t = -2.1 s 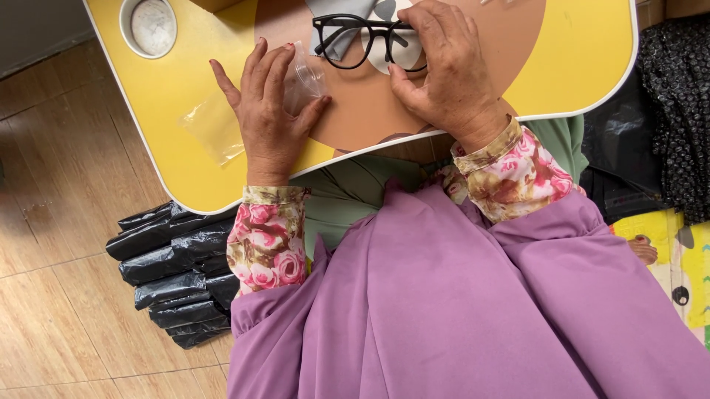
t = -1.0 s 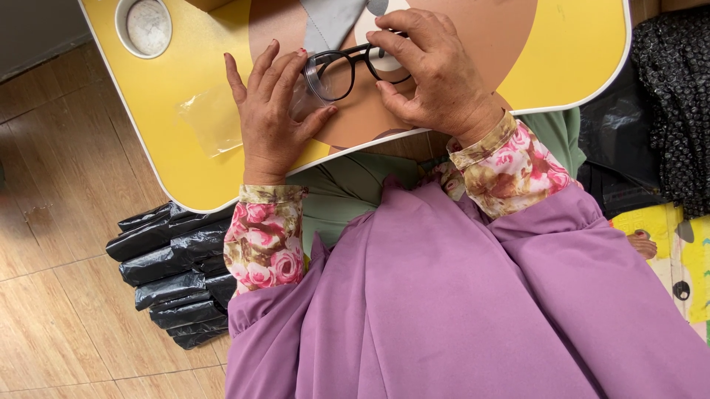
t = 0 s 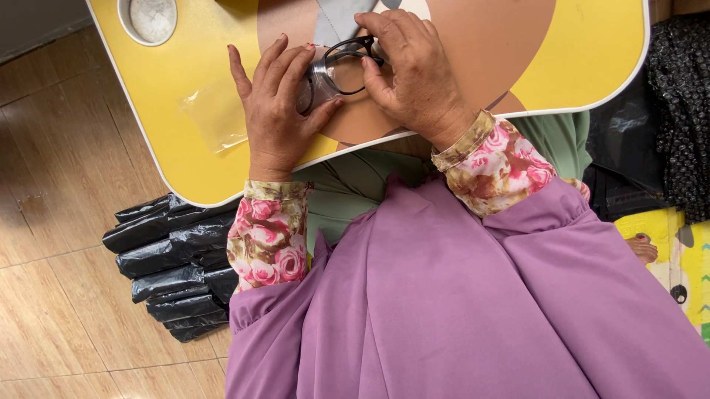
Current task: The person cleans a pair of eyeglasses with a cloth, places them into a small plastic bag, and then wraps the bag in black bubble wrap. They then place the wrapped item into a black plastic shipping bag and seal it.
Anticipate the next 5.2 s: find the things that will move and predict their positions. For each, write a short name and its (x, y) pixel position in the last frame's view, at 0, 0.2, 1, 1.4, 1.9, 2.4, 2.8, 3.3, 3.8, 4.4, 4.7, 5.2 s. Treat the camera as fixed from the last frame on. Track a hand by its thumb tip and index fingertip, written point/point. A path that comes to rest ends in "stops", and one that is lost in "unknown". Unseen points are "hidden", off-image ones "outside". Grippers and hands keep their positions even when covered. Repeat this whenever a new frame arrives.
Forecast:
black-framed eyeglasses: (325, 74) (317, 77) (305, 102) (296, 107) (295, 108) (297, 99) (301, 98) (321, 107) (338, 113) (320, 113) (321, 111) (327, 112)
small clear plastic bag: (254, 104) (254, 104) (294, 106) (309, 105) (312, 101) (314, 92) (317, 91) (333, 91) (347, 94) (331, 93) stops
left hand: (343, 91)/(313, 50) (343, 90)/(314, 49) (374, 105)/(354, 64) (396, 112)/(382, 75) (353, 105)/(324, 65) (311, 92)/(288, 54) (236, 84)/(226, 68) (256, 117)/(247, 100) (352, 47)/(348, 24) (325, 21)/(325, 29) (335, 32)/(331, 16) (345, 34)/(336, 9)
right hand: (366, 61)/(359, 19) (368, 65)/(354, 26) (365, 76)/(346, 35) (366, 83)/(343, 35) (385, 72)/(345, 32) (370, 58)/(362, 16) (372, 53)/(362, 12) (380, 32)/(389, 28) (374, 41)/(385, 7) (369, 53)/(374, 14) (371, 51)/(373, 6) (364, 51)/(363, 36)

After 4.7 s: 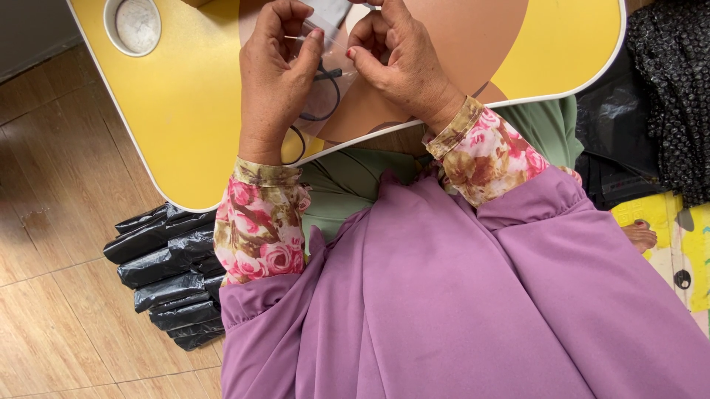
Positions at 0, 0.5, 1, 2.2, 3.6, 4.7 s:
black-framed eyeglasses: (306, 111) (311, 112) (325, 110) (374, 58) (415, 46) hidden
small clear plastic bag: (316, 91) (319, 93) (331, 93) (373, 53) (402, 43) (402, 43)
black bubble wrap sheet: hidden hidden hidden hidden outside (386, 65)
left hand: (315, 33)/(310, 18) (324, 35)/(314, 10) (342, 37)/outside (444, 116)/(433, 78) (671, 131)/(687, 106) (320, 85)/(314, 69)
right hand: (353, 50)/(351, 6) (345, 51)/(342, 36) (353, 40)/(356, 47) (440, 36)/(439, 29) outside (440, 27)/(440, 11)

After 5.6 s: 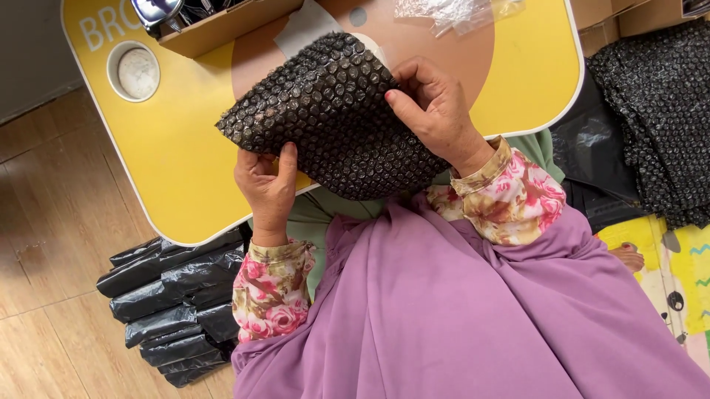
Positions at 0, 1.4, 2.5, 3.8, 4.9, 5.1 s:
black-framed eyeglasses: hidden hidden (445, 27) (308, 129) (311, 119) (311, 118)
small clear plastic bag: (372, 84) (372, 84) (450, 21) (313, 127) (319, 115) (319, 114)
black bubble wrap sheet: (333, 116) (314, 140) (312, 113) (303, 103) (312, 118) (312, 120)
left hand: (291, 144)/(272, 127) (252, 158)/(224, 137) (253, 92)/(237, 61) (247, 95)/(221, 64) (258, 100)/(235, 76) (259, 101)/(210, 63)
right hand: (388, 93)/(390, 89) (370, 119)/(368, 97) (490, 40)/(500, 15) (333, 100)/(344, 101) unknown

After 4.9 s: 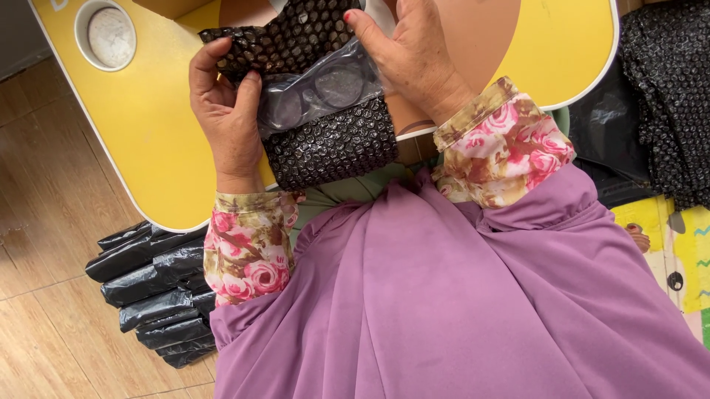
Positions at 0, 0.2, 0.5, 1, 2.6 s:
small clear plastic bag: (322, 91) (322, 90) (319, 95) hidden (376, 57)
black bubble wrap sheet: (314, 94) (314, 96) (323, 116) (323, 119) (316, 117)
left hand: (252, 73)/(226, 44) (254, 74)/(195, 28) (252, 84)/(247, 74) (260, 131)/(269, 126) (262, 118)/(242, 97)

